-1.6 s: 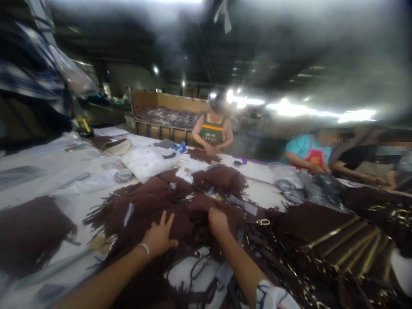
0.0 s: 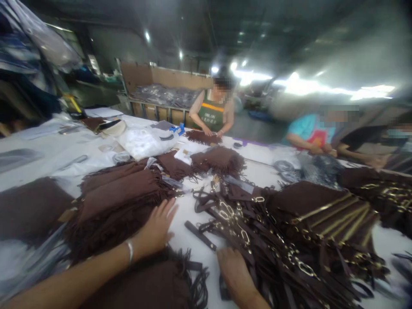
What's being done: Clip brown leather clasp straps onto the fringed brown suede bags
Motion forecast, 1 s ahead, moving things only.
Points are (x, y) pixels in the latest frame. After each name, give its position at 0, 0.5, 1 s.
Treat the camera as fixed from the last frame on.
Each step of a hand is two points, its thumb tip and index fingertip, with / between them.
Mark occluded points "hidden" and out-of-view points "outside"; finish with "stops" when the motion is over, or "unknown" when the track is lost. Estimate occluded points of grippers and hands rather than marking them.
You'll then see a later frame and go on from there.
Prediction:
pile of brown leather clasp straps: (251, 240) (258, 232) (262, 259)
left hand: (166, 232)/(174, 209) (198, 219)/(199, 193) (231, 281)/(227, 244)
right hand: (227, 261)/(219, 259) (229, 209)/(227, 206) (233, 245)/(234, 238)

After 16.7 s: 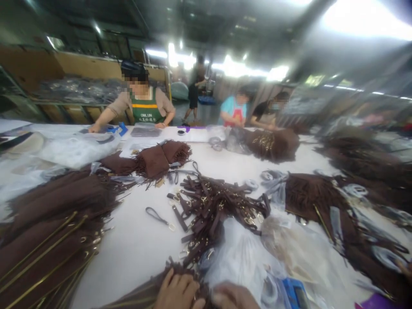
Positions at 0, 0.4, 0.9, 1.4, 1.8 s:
stack of brown suede bags with gold zippers: (151, 296) (143, 301) outside outside outside
brown leather strap with gold clasp: hidden hidden (189, 235) (194, 252) (177, 288)
left hand: (200, 301)/(199, 288) (193, 292)/(196, 277) (191, 293)/(193, 276) (174, 284)/(181, 266) (182, 288)/(184, 293)
right hand: (217, 271)/(213, 264) (218, 266)/(216, 261) (194, 227)/(191, 231) (213, 239)/(208, 241) (183, 302)/(172, 283)

